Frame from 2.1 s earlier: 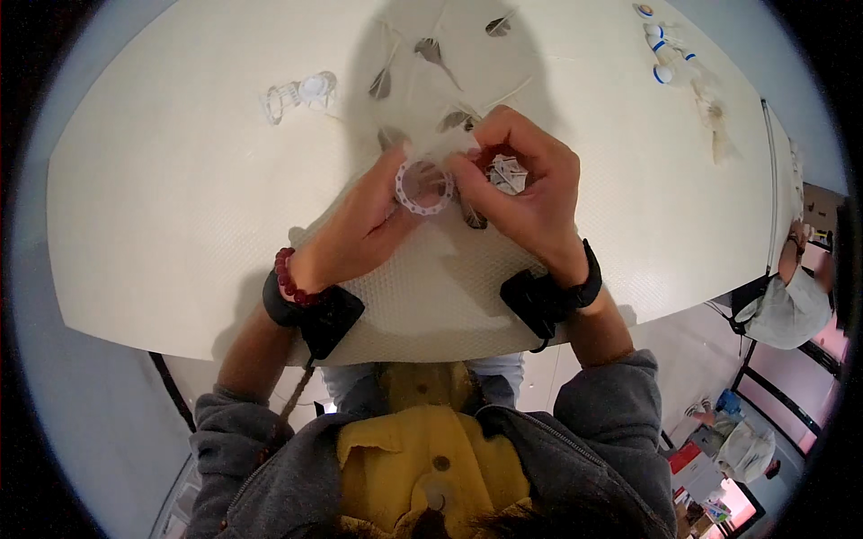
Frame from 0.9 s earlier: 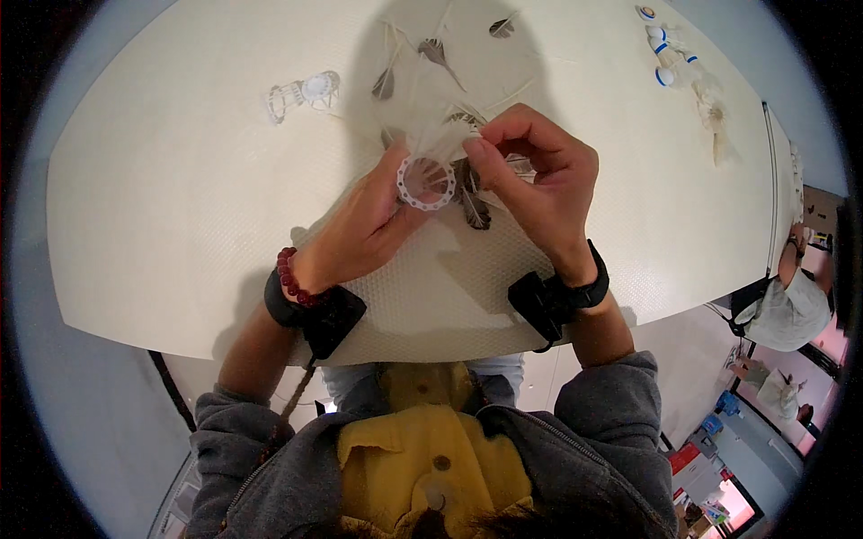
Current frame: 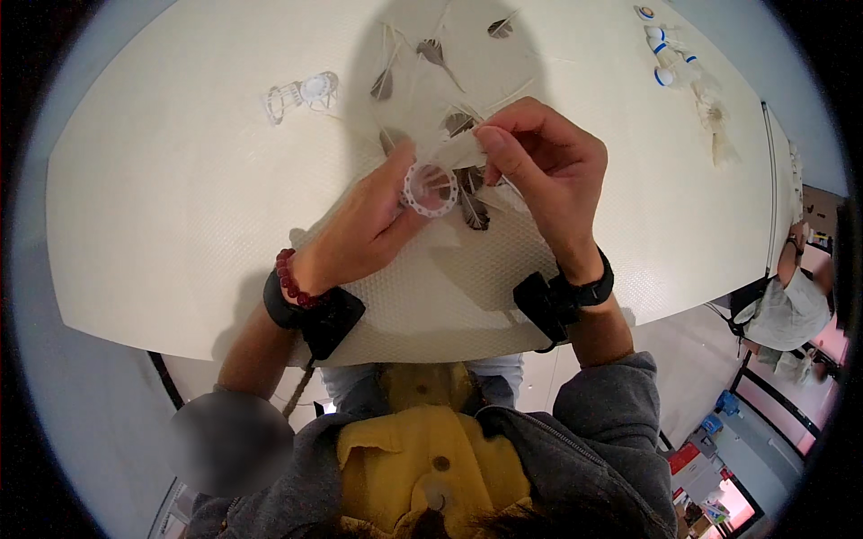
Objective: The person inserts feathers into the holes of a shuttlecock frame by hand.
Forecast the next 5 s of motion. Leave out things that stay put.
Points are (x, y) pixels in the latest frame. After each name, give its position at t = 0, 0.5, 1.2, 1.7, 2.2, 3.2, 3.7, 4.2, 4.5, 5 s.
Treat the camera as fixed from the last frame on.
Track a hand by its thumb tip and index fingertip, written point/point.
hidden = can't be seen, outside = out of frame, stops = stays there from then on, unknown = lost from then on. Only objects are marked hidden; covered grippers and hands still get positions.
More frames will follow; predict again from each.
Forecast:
white plastic shuttlecock frame: (430, 187) (428, 185) (427, 178) (428, 187) (432, 185) (431, 189) (426, 174) (366, 157) (360, 155) (394, 166)
white feather: (465, 150) (465, 149) (461, 141) (460, 150) (464, 148) (461, 150) (534, 138) (469, 147) (461, 136) (506, 122)
left hand: (438, 197)/(430, 171) (433, 198)/(431, 167) (429, 192)/(421, 142) (430, 195)/(430, 153) (431, 203)/(424, 144) (436, 202)/(425, 164) (428, 193)/(425, 152) (408, 164)/(409, 171) (407, 158)/(405, 166) (427, 183)/(420, 153)
right hand: (488, 138)/(483, 129) (489, 141)/(494, 137) (473, 154)/(479, 136) (459, 166)/(463, 148) (480, 153)/(483, 143) (479, 156)/(480, 141) (553, 117)/(559, 116) (493, 149)/(491, 126) (461, 165)/(452, 137) (490, 129)/(487, 126)

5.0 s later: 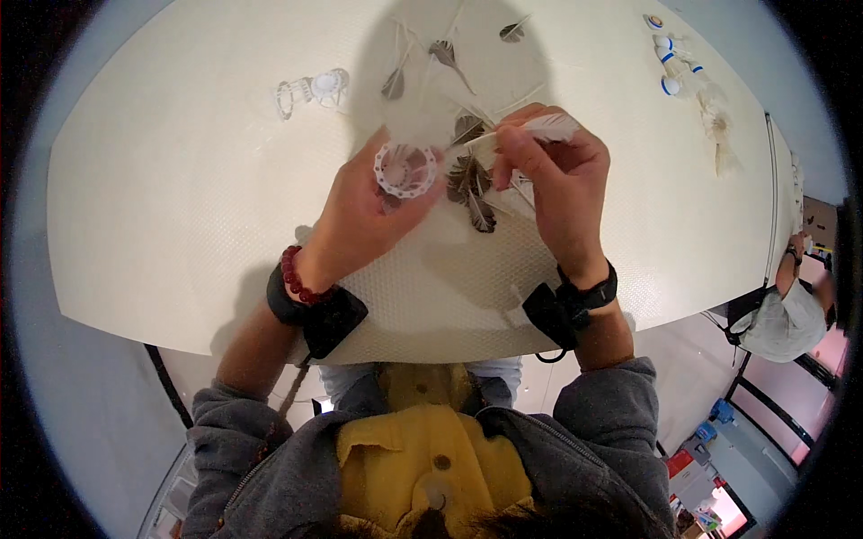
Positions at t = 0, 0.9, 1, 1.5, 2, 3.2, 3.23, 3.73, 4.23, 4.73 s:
white plastic shuttlecock frame: (406, 170) (421, 176) (422, 176) (423, 181) (429, 181) (421, 181) (420, 182) (423, 182) (418, 187) (419, 174)
white feather: (519, 131) (498, 145) (496, 144) (469, 150) (478, 144) (467, 153) (468, 153) (467, 156) (456, 160) (454, 138)
left hand: (439, 187)/(432, 158) (432, 191)/(416, 132) (432, 191)/(416, 132) (422, 197)/(417, 143) (432, 192)/(421, 142) (422, 196)/(412, 137) (422, 196)/(412, 138) (422, 197)/(413, 136) (418, 202)/(414, 140) (427, 188)/(417, 153)
right hand: (504, 137)/(501, 133) (474, 149)/(477, 144) (471, 150)/(475, 145) (454, 161)/(457, 150) (467, 150)/(480, 152) (461, 155)/(475, 153) (463, 155)/(474, 152) (459, 155)/(472, 151) (441, 166)/(463, 162) (486, 139)/(492, 124)

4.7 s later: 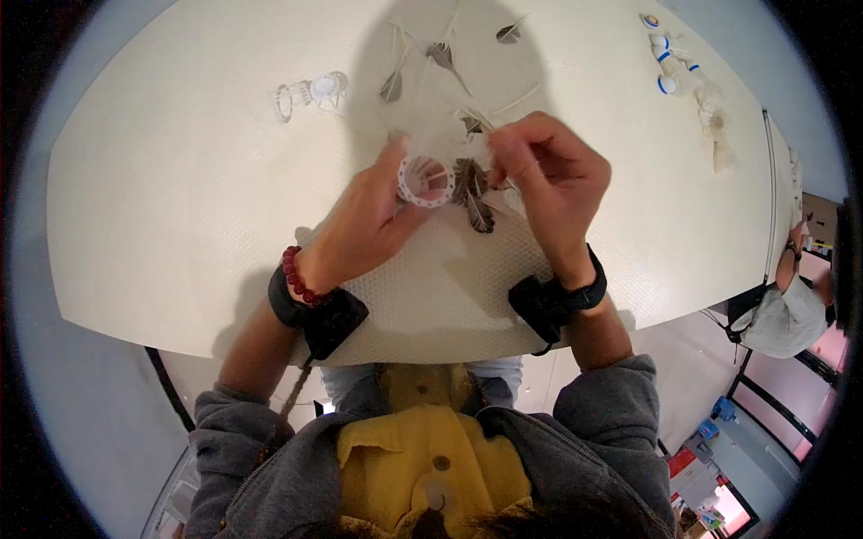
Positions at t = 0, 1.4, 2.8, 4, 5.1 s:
white plastic shuttlecock frame: (426, 181) (377, 151) (423, 165) (411, 168) (401, 173)
white feather: (522, 98) (554, 114) (496, 148) (489, 149) (500, 149)
left hand: (435, 194)/(424, 160) (425, 154)/(428, 149) (467, 174)/(458, 177) (463, 177)/(453, 177) (459, 182)/(457, 168)
right hand: (492, 146)/(498, 131) (548, 119)/(549, 110) (521, 117)/(512, 116) (498, 139)/(487, 139) (503, 137)/(494, 144)

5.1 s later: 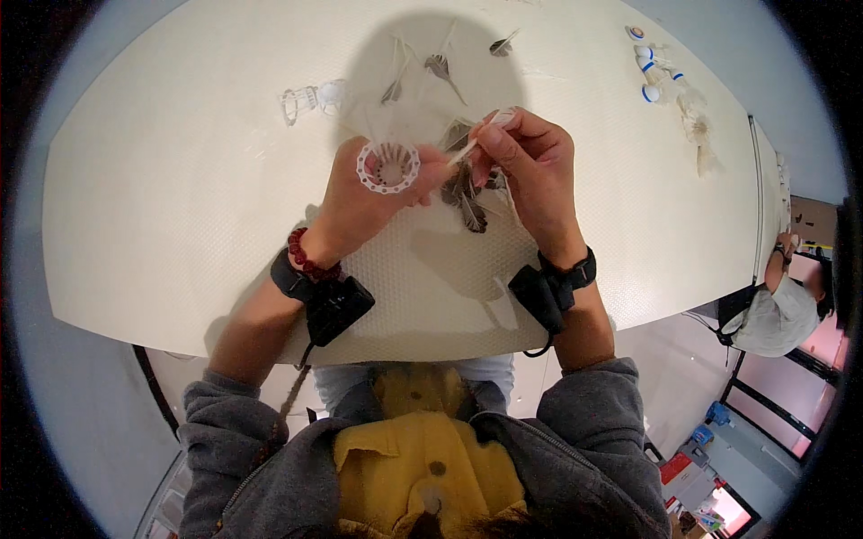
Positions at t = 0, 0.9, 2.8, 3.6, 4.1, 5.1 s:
white plastic shuttlecock frame: (388, 166) (425, 167) (430, 188) (431, 189) (434, 190) (434, 182)
white feather: (479, 139) (487, 136) (469, 150) (467, 153) (468, 155) (464, 143)
left hand: (443, 174)/(442, 163) (441, 190)/(445, 141) (442, 211)/(442, 144) (442, 211)/(443, 142) (447, 204)/(453, 140) (444, 196)/(446, 136)
right hand: (484, 132)/(475, 139) (479, 143)/(482, 135) (454, 165)/(477, 158) (460, 167)/(474, 157) (459, 170)/(469, 159) (460, 157)/(472, 144)

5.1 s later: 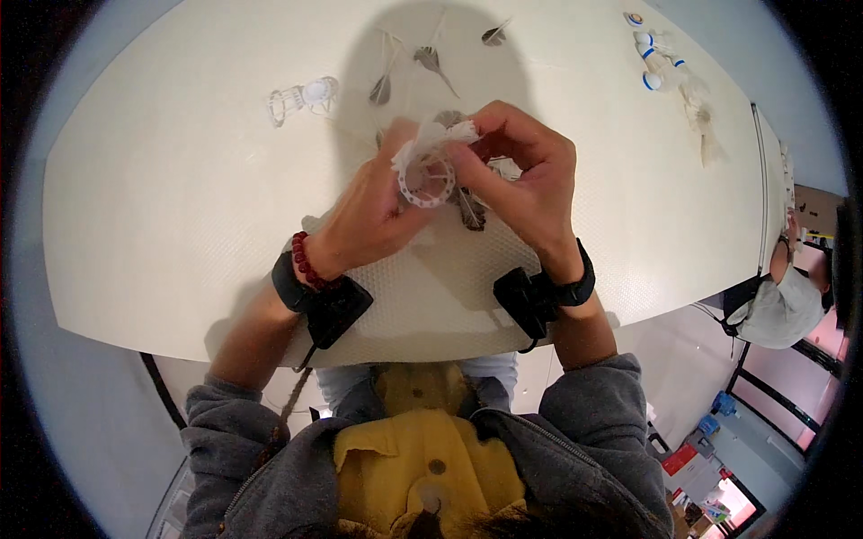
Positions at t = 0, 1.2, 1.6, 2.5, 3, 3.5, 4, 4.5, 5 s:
white plastic shuttlecock frame: (426, 179) (427, 166) (403, 149) (383, 157) (380, 160) (379, 159) (382, 165) (372, 157) (387, 165)
white feather: (454, 137) (456, 131) (510, 110) (473, 130) (524, 107) (474, 127) (477, 138) (465, 119) (484, 122)
left hand: (437, 193)/(437, 131) (437, 187)/(413, 112) (434, 171)/(417, 122) (434, 164)/(428, 158) (429, 163)/(419, 159) (430, 159)/(416, 156) (434, 172)/(423, 162) (426, 159)/(415, 159) (428, 164)/(414, 154)
right hand: (451, 152)/(464, 138) (460, 135)/(471, 135) (532, 103)/(525, 100) (458, 138)/(459, 136) (549, 97)/(524, 95) (459, 134)/(466, 132) (481, 133)/(481, 134) (483, 121)/(468, 113) (488, 119)/(483, 120)

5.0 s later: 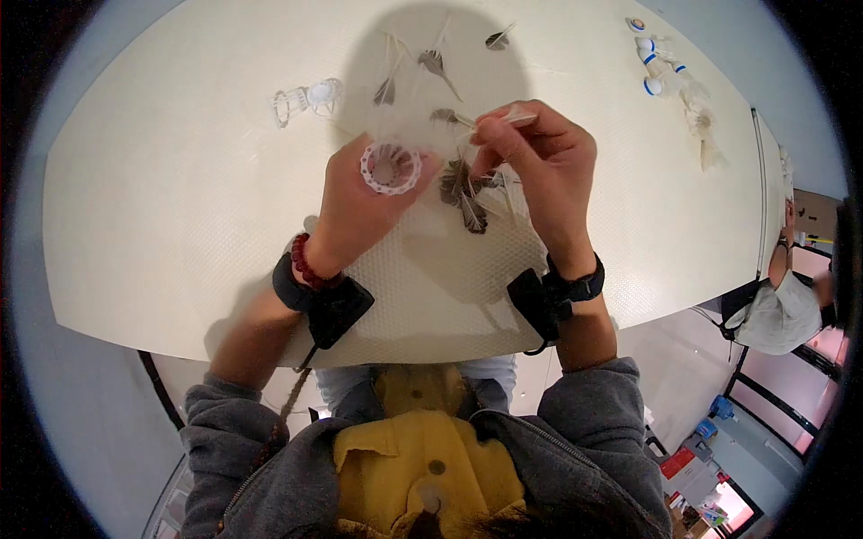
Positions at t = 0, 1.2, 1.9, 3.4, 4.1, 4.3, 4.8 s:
white plastic shuttlecock frame: (391, 167) (421, 161) (421, 161) (430, 175) (432, 166) (417, 160) (354, 142)
white feather: (488, 127) (484, 123) (477, 126) (458, 142) (462, 135) hidden hidden
left hand: (432, 167)/(418, 157) (432, 184)/(420, 118) (434, 184)/(414, 116) (438, 182)/(431, 128) (431, 185)/(418, 119) (431, 184)/(413, 125) (397, 134)/(393, 129)
right hand: (493, 124)/(487, 125) (488, 120)/(483, 124) (476, 129)/(480, 128) (450, 152)/(471, 151) (484, 124)/(489, 130) (523, 104)/(523, 100) (469, 135)/(476, 107)

